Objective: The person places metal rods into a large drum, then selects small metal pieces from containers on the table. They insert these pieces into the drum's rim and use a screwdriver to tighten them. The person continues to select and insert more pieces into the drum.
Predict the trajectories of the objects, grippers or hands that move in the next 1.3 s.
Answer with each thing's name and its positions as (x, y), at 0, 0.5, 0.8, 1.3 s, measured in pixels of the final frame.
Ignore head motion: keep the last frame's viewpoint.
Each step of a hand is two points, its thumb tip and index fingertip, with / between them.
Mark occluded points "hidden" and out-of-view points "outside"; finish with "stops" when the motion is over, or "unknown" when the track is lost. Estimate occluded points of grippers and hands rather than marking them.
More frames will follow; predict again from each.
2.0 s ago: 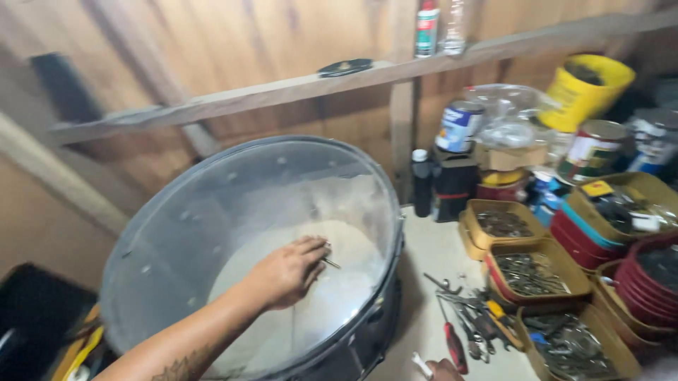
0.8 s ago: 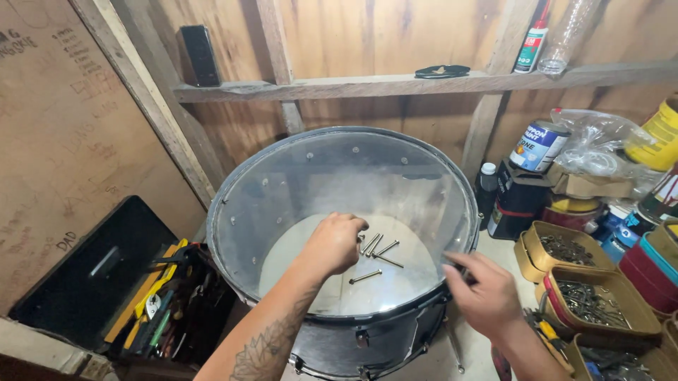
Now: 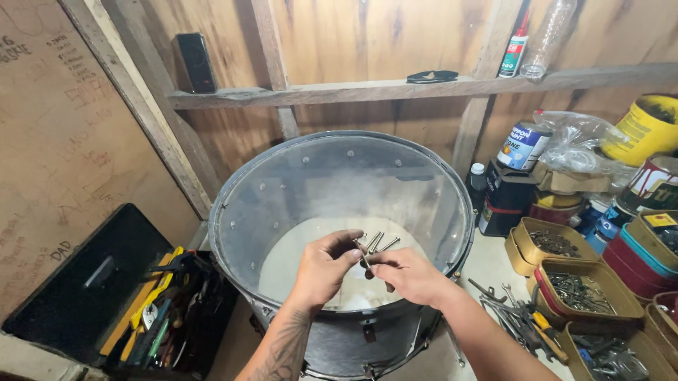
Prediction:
left hand: (357, 251)/(359, 232) (359, 249)/(360, 232) (364, 252)/(353, 248) (366, 265)/(366, 259)
right hand: (376, 267)/(369, 270) (372, 267)/(365, 261) (369, 273)/(371, 265) (364, 275)/(368, 266)

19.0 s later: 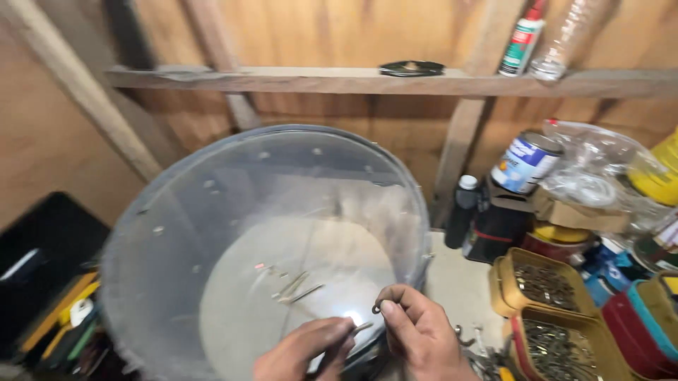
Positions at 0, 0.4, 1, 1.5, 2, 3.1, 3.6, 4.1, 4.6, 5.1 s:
long metal tension rod: (360, 328) (284, 345) (266, 355) (303, 332) (294, 328) outside outside outside outside outside
small metal washer: (376, 309) (298, 337) (275, 352) (312, 313) (302, 314) hidden hidden hidden hidden hidden
left hand: (344, 333)/(337, 326) (258, 363)/(248, 358) (234, 372)/(233, 357) (286, 372)/(279, 361) (277, 365)/(276, 352) outside/(249, 358) outside outside outside outside
right hand: (387, 307)/(379, 307) (308, 335)/(301, 340) (287, 346)/(283, 371) (319, 315)/(313, 312) (312, 315)/(303, 318) outside/(274, 380) outside outside outside outside

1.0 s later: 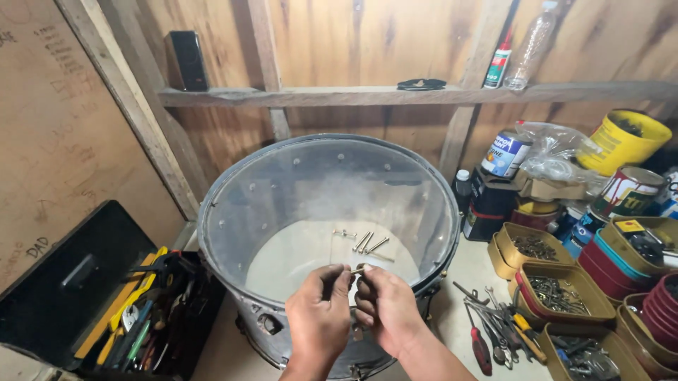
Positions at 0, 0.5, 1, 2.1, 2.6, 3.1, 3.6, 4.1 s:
long metal tension rod: (356, 272) (378, 258) (373, 252) (352, 287) (360, 310) (363, 306) (368, 309) (367, 311)
small metal washer: (361, 271) (375, 252) (373, 247) hidden hidden hidden hidden hidden
left hand: (346, 273)/(339, 268) (383, 269)/(382, 255) (375, 266)/(377, 253) (365, 287)/(349, 271) (362, 313)/(357, 294) (348, 318)/(363, 296) (362, 318)/(368, 307) (361, 325)/(368, 309)
right hand: (369, 266)/(371, 282) (381, 251)/(374, 254) (382, 246)/(373, 251) (371, 291)/(369, 284) (401, 374)/(405, 380) outside outside outside

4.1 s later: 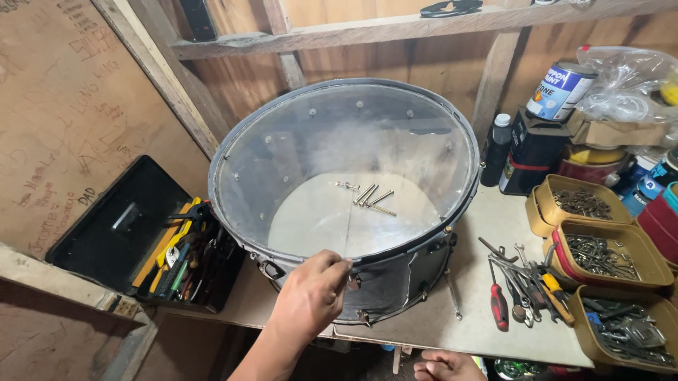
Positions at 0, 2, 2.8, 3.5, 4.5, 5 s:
red-handled screwdriver: (498, 304) (452, 327) (395, 300) (400, 300) (491, 300) (491, 300)
left hand: (344, 280)/(350, 265) (389, 337)/(378, 321) (409, 299)/(400, 293) (408, 297)/(376, 286) (368, 317)/(366, 312) unknown
right hand: (429, 361)/(423, 356) (465, 344)/(472, 324) (422, 318)/(432, 308) (413, 314)/(418, 308) unknown

